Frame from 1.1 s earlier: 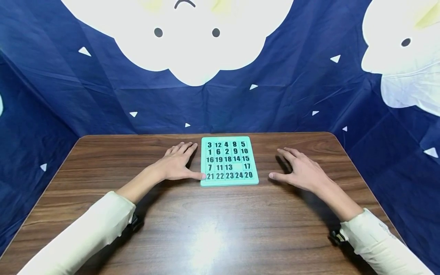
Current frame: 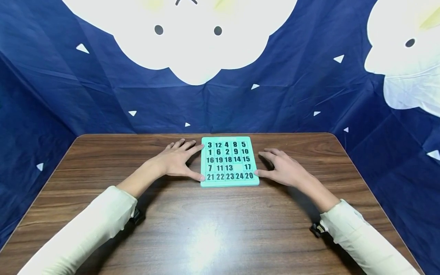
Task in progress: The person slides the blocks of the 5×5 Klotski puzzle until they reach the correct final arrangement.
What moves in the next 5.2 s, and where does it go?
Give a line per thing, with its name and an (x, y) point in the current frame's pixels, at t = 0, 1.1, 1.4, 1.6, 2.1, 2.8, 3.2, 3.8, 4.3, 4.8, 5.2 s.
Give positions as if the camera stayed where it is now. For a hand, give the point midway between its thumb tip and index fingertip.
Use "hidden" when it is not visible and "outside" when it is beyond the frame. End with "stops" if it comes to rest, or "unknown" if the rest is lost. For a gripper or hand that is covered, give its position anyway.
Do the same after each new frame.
right hand: (252, 161) (230, 157) (222, 157) (216, 155) (223, 155) (229, 165) (221, 158) (221, 155) (221, 156) (213, 149) (212, 157)

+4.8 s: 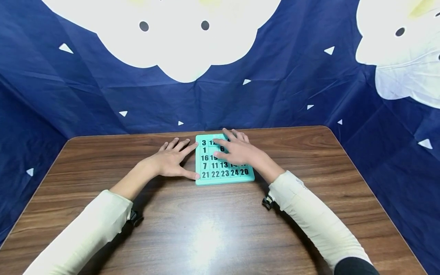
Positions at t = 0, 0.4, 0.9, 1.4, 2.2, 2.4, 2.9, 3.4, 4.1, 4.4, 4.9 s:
number 3 tile: (204, 143) (204, 143) (204, 143) (212, 142) (213, 142) (213, 142) (213, 142) (212, 142) (213, 150) stops
number 12 tile: (212, 143) (213, 150) (213, 150) (213, 150) (213, 150) (214, 149) (205, 150) stops
right hand: (207, 147) (207, 154) (197, 147) (206, 148) (200, 148) (204, 152) (201, 157) (209, 148) (215, 149) (214, 147) (219, 146)

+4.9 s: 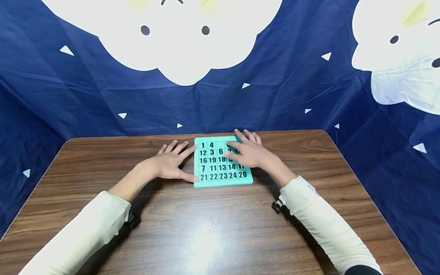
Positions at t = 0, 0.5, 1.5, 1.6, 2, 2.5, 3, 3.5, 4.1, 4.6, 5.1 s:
number 2 tile: (230, 151) (230, 151) (228, 145) (228, 145) (228, 145) (228, 145) (228, 145) hidden hidden (228, 144) (220, 145)
number 3 tile: (212, 152) (212, 152) (212, 152) (212, 152) (212, 152) (216, 152) (221, 152) stops
number 6 tile: (221, 152) (221, 152) (221, 152) (220, 153) (229, 151) hidden hidden hidden hidden (228, 147) (228, 147)
number 8 tile: (228, 144) (220, 144) (220, 145) (220, 145) (220, 145) (220, 145) (220, 145) (220, 145) (214, 145) stops
right hand: (218, 148) (213, 150) (219, 152) (217, 156) (224, 156) unknown

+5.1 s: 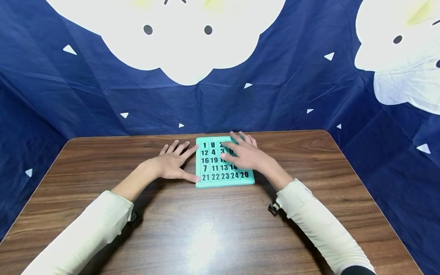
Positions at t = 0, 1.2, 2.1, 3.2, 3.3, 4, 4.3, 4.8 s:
number 3 tile: (222, 151) (230, 152) hidden hidden hidden hidden hidden (231, 150)
number 4 tile: (214, 152) (214, 152) (222, 152) hidden hidden (225, 151) stops
right hand: (216, 150) (222, 157) (216, 158) (205, 151) (205, 151) (211, 151) (203, 152) (220, 150)

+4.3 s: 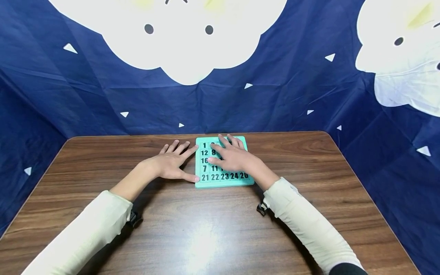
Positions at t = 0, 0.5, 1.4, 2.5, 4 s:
number 3 tile: hidden (231, 151) (230, 149) (222, 145) (222, 145)
number 6 tile: hidden (229, 144) (221, 150) stops
right hand: (203, 152) (220, 150) (223, 157) (220, 152) (218, 150)

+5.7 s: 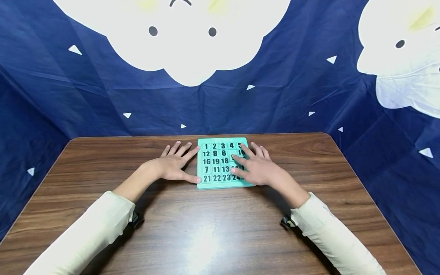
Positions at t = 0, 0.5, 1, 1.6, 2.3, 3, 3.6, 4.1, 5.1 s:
number 6 tile: (223, 153) (223, 153) (223, 153) (223, 153) (223, 153) hidden hidden hidden (215, 154)
number 16 tile: (206, 162) (206, 162) (206, 162) (206, 162) (216, 161) stops
number 19 tile: (215, 161) (215, 161) (215, 161) (225, 161) stops
right hand: (226, 162) (220, 166) (217, 165) (218, 166) (210, 166) (200, 167) (198, 162) unknown

